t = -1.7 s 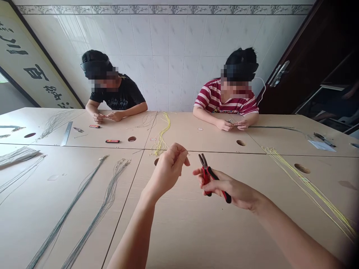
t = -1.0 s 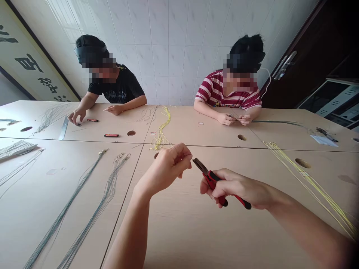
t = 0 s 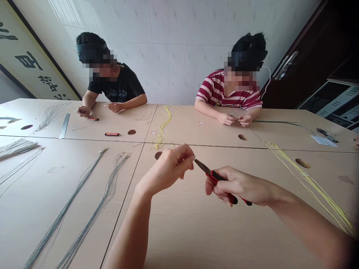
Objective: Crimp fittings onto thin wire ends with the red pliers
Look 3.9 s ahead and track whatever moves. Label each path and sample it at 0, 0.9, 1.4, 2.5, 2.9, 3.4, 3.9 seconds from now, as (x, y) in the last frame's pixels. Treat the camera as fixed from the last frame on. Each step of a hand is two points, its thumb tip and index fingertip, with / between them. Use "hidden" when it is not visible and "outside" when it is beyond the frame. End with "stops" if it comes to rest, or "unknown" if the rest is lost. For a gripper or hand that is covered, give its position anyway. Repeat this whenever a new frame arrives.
red and black pliers: (218, 181) (236, 184) (231, 193) (225, 196) (224, 195) (229, 190) (223, 182)
thin grey wire: hidden (196, 165) (199, 169) (192, 181) (192, 180) (190, 175) (198, 179)
left hand: (192, 158)/(191, 165) (190, 168)/(191, 175) (186, 146)/(183, 154) (198, 158)/(189, 168) (195, 159)/(186, 169) (181, 154)/(177, 166) (193, 181)/(184, 190)
right hand: (215, 190)/(210, 195) (233, 199)/(230, 200) (228, 206)/(228, 209) (233, 204)/(240, 207) (234, 204)/(239, 206) (237, 197)/(241, 201) (232, 182)/(231, 188)

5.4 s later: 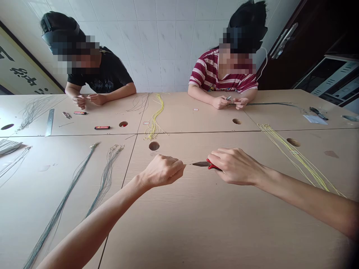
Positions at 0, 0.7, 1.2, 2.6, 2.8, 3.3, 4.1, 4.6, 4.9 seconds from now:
red and black pliers: (211, 164) (209, 164) (207, 168) (209, 157) (211, 153) (210, 154) (207, 159) stops
thin grey wire: (187, 164) (185, 163) (181, 167) (181, 153) (185, 150) (190, 155) (190, 157) stops
left hand: (181, 167)/(171, 172) (179, 165)/(170, 175) (183, 169)/(181, 168) (162, 144)/(163, 150) (177, 147)/(177, 143) (191, 157)/(189, 158) (188, 160)/(188, 162) stops
right hand: (222, 163)/(219, 168) (218, 162)/(217, 168) (214, 167)/(214, 172) (198, 156)/(204, 163) (198, 152)/(204, 159) (197, 154)/(201, 162) (193, 158)/(201, 165) stops

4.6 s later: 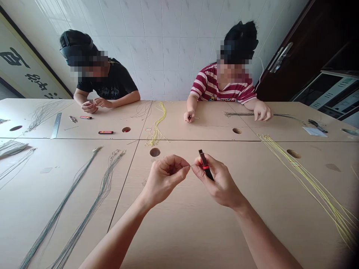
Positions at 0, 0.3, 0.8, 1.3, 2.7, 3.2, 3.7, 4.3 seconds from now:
red and black pliers: (206, 167) (205, 167) (206, 167) (205, 167) (225, 148) (233, 142) (226, 150) (210, 162)
thin grey wire: (190, 165) (189, 166) (190, 165) (189, 166) (186, 149) (201, 170) (195, 207) (203, 212)
left hand: (188, 168)/(187, 172) (188, 167)/(187, 171) (187, 166)/(188, 168) (187, 167)/(186, 172) (165, 154)/(169, 155) unknown
right hand: (194, 166)/(200, 173) (193, 167)/(200, 174) (194, 165)/(200, 172) (193, 166)/(200, 173) (213, 145)/(215, 151) (224, 138)/(225, 143) (214, 151)/(217, 156) (196, 168)/(203, 173)

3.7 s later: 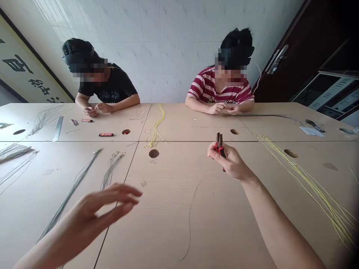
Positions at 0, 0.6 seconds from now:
red and black pliers: (221, 150) (204, 162)
left hand: (130, 207)/(136, 203) (189, 166)/(180, 181)
right hand: (209, 151)/(212, 156) (192, 167)/(198, 172)

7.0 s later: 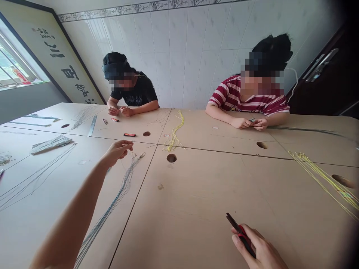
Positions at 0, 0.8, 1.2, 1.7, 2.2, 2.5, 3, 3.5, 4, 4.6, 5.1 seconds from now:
red and black pliers: (242, 235) (181, 184) (183, 187) (183, 193) (200, 180) (223, 165) (280, 147) (329, 146) (228, 155) (213, 164) (211, 166)
thin grey wire: (127, 158) (172, 193) (173, 189) (171, 196) (179, 188) (181, 185) (188, 178) (205, 182) (210, 209) (214, 202) (213, 203)
left hand: (135, 145)/(132, 146) (171, 182)/(163, 184) (174, 184)/(170, 182) (176, 186)/(167, 186) (171, 188)/(168, 195) (157, 192)/(155, 198) (140, 198)/(135, 206) (147, 224)/(142, 232) (204, 164)/(200, 169) (198, 160)/(206, 160) (193, 157)/(200, 160)
right hand: (233, 232)/(234, 237) (169, 185)/(168, 188) (171, 189)/(177, 192) (171, 195)/(175, 198) (191, 178)/(197, 184) (216, 159)/(219, 166) (270, 136)/(279, 146) (321, 127)/(329, 138) (217, 147)/(220, 156) (201, 159)/(204, 167) (202, 158)/(202, 168)

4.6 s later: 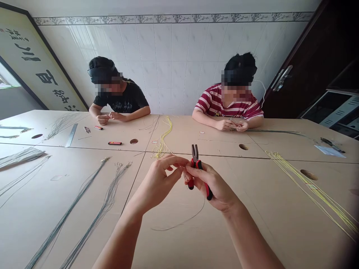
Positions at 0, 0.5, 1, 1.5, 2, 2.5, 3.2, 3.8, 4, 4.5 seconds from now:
red and black pliers: (197, 170) (196, 172) (195, 173) (195, 172) (200, 169) (203, 167) stops
thin grey wire: (200, 210) (199, 211) (198, 209) (199, 207) (199, 205) stops
left hand: (184, 167)/(191, 166) (179, 165)/(185, 167) (177, 164)/(182, 169) (177, 161)/(181, 162) (180, 161)/(183, 162) (178, 161)/(182, 161) (185, 163)/(181, 171) (189, 165)/(186, 175) (190, 166)/(186, 177) (190, 167)/(189, 176)
right hand: (186, 166)/(189, 174) (186, 165)/(188, 175) (187, 174)/(181, 172) (185, 171)/(181, 169) (188, 167)/(186, 167) (191, 165)/(189, 165) (193, 164)/(192, 161) (189, 166)/(189, 170) (191, 164)/(190, 168) (191, 162)/(191, 168)

